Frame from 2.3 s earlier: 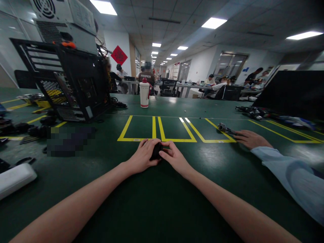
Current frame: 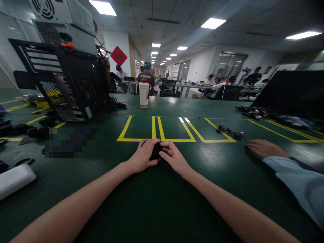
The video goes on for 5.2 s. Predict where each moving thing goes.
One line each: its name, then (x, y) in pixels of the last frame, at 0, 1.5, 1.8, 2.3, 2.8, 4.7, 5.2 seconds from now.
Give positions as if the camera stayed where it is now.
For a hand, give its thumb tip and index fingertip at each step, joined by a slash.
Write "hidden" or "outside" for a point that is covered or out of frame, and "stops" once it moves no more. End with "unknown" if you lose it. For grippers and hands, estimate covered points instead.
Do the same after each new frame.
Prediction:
left hand: (159, 159)/(163, 142) (158, 160)/(162, 142) (159, 159)/(162, 142) (158, 159)/(162, 142) (156, 152)/(155, 139) unknown
right hand: (161, 154)/(160, 146) (161, 155)/(160, 146) (161, 153)/(161, 146) (161, 155)/(162, 147) (160, 162)/(162, 147) outside/(126, 203) (176, 167)/(170, 160)

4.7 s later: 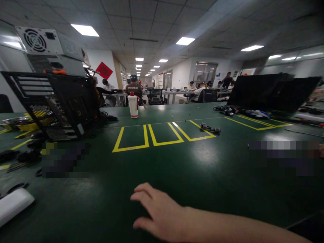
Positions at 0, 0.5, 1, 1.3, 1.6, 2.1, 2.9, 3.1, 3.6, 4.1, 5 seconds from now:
black computer mouse: hidden hidden (91, 205) (141, 156) (150, 149) (151, 150) (152, 154) stops
right hand: (133, 232)/(128, 197) (166, 164)/(161, 160) (161, 162)/(157, 159) (153, 148)/(152, 149) (152, 147)/(152, 144) (155, 150)/(152, 145) (155, 154)/(154, 148) (155, 156)/(154, 149) (154, 154)/(152, 148) (154, 152)/(153, 148) (154, 157)/(153, 149)

